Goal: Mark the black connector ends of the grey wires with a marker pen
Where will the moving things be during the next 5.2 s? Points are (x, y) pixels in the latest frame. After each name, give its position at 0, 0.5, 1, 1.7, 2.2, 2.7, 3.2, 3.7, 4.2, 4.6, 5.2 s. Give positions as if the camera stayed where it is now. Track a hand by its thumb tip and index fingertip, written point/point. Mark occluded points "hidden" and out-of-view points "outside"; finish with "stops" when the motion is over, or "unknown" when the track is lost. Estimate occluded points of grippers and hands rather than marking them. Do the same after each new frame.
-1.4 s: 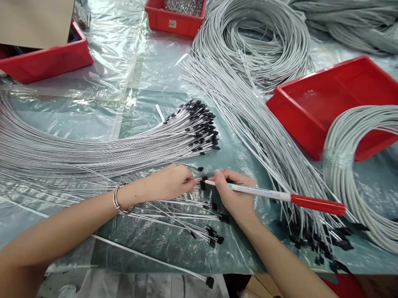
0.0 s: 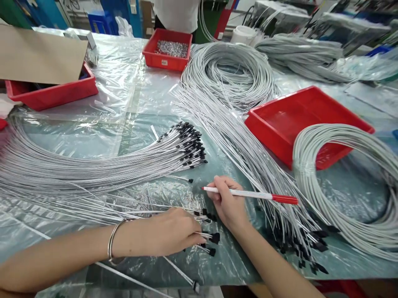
white marker pen with red end: (251, 195) (243, 198) (246, 198) (268, 172) (250, 196) (247, 200) (252, 200) (251, 201) (252, 196) (255, 199) (245, 199)
small bunch of grey wires with black connectors: hidden (176, 169) (189, 183) (187, 189) (185, 188) stops
left hand: (207, 246)/(190, 250) (178, 171)/(174, 167) (194, 185)/(185, 192) (195, 190)/(186, 199) (192, 190)/(179, 201) (190, 189)/(182, 201) (191, 188)/(182, 203) (190, 189)/(180, 202) (190, 189)/(177, 200) (190, 192)/(183, 196) (189, 193)/(178, 198)
right hand: (215, 177)/(210, 190) (205, 183)/(201, 197) (210, 186)/(207, 201) (221, 152)/(215, 165) (206, 181)/(205, 195) (201, 184)/(208, 200) (203, 184)/(206, 199) (201, 185)/(205, 199) (205, 182)/(209, 198) (208, 180)/(205, 196) (199, 183)/(204, 198)

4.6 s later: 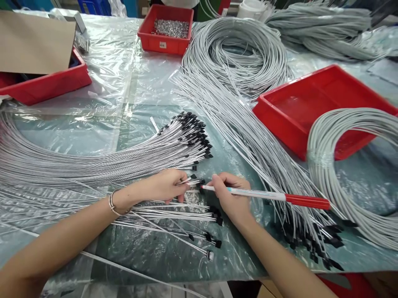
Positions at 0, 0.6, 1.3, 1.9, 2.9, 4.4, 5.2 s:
white marker pen with red end: (266, 195) (254, 195) (275, 190) (294, 193) (294, 194) (281, 200) (255, 194)
small bunch of grey wires with black connectors: (187, 181) (187, 181) (187, 181) (195, 178) (196, 179) (189, 179) (187, 178)
left hand: (193, 188)/(186, 192) (192, 189)/(181, 194) (195, 187)/(185, 194) (201, 182)/(195, 189) (205, 181)/(188, 185) (198, 185)/(186, 190) (192, 185)/(181, 191)
right hand: (212, 175)/(210, 191) (203, 178)/(208, 193) (219, 171)/(216, 185) (239, 168)/(233, 182) (238, 168)/(230, 184) (224, 174)/(220, 189) (204, 176)/(210, 191)

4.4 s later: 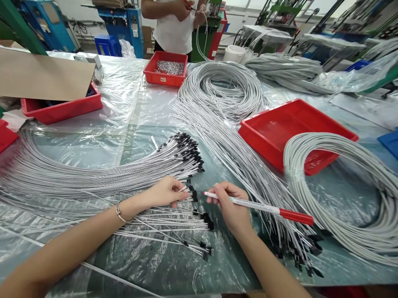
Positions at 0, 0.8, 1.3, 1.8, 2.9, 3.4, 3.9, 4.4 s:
white marker pen with red end: (259, 207) (240, 204) (243, 201) (242, 202) hidden (255, 207) (239, 198) (239, 198)
small bunch of grey wires with black connectors: (185, 190) (184, 190) (184, 190) (184, 192) (186, 194) (188, 199) (188, 204) (188, 204)
left hand: (193, 195)/(182, 201) (188, 196)/(178, 202) (189, 196)/(178, 202) (191, 199)/(178, 202) (193, 197)/(180, 205) (193, 199)/(184, 206) (194, 204)/(183, 210) (194, 204)/(185, 210)
right hand: (213, 185)/(211, 199) (198, 188)/(204, 202) (199, 188)/(205, 203) (200, 187)/(202, 201) unknown

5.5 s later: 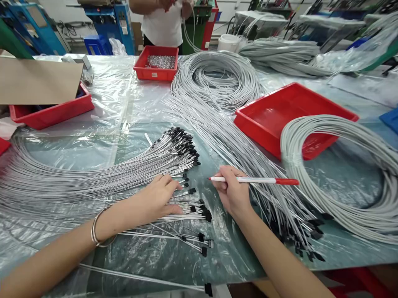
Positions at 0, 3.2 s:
loose bunch of grey wires with black connectors: (140, 217) outside
left hand: (184, 212)/(181, 192) (146, 115)/(147, 122)
right hand: (219, 166)/(219, 181) outside

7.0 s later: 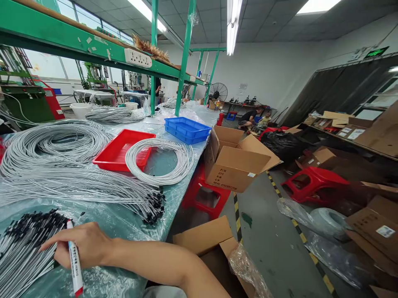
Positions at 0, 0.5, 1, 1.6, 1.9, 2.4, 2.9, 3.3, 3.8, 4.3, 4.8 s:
white marker pen with red end: (75, 258) (76, 259) (94, 242) (83, 260) (88, 263) (102, 231) (115, 257) (114, 257) (113, 259) (116, 248) (121, 239)
right hand: (63, 250)/(43, 246) (62, 250)/(43, 252) (56, 245)/(47, 248) (39, 264)/(36, 276) (42, 282)/(58, 283) (78, 221)/(73, 223) (82, 280)/(94, 283) (87, 279)/(104, 284) (85, 283)/(102, 287) (92, 269)/(105, 279) (97, 248)/(107, 261)

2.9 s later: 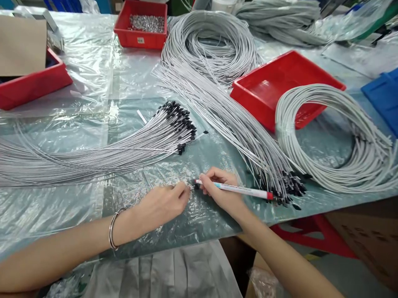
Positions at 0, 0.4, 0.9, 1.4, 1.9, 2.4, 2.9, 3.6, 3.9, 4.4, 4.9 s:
white marker pen with red end: (235, 189) (232, 187) (231, 188) (237, 182) (254, 182) (258, 170) (244, 161) (224, 175) (223, 177) (227, 170) (229, 181)
single grey wire with black connector: (188, 185) (188, 188) (188, 188) (189, 190) (186, 202) stops
few grey wires with black connectors: hidden hidden hidden hidden (166, 153) (186, 172) (186, 173) (187, 182) stops
left hand: (174, 196)/(184, 192) (177, 198)/(184, 193) (178, 199)/(184, 194) (181, 199)/(187, 196) (166, 155)/(164, 154) (173, 179)/(184, 171) (177, 177)/(184, 173) (178, 188)/(179, 186) (179, 189)/(178, 187) (179, 189)/(179, 186) (180, 191)/(178, 190)
right hand: (200, 176)/(205, 186) (200, 178)/(209, 193) (199, 179)/(208, 194) (205, 175)/(210, 190) (221, 166)/(222, 183) (221, 154)/(218, 166) (212, 150)/(208, 164) (193, 170)/(203, 184) (193, 171)/(204, 184) (196, 166)/(203, 182) (197, 173)/(203, 189)

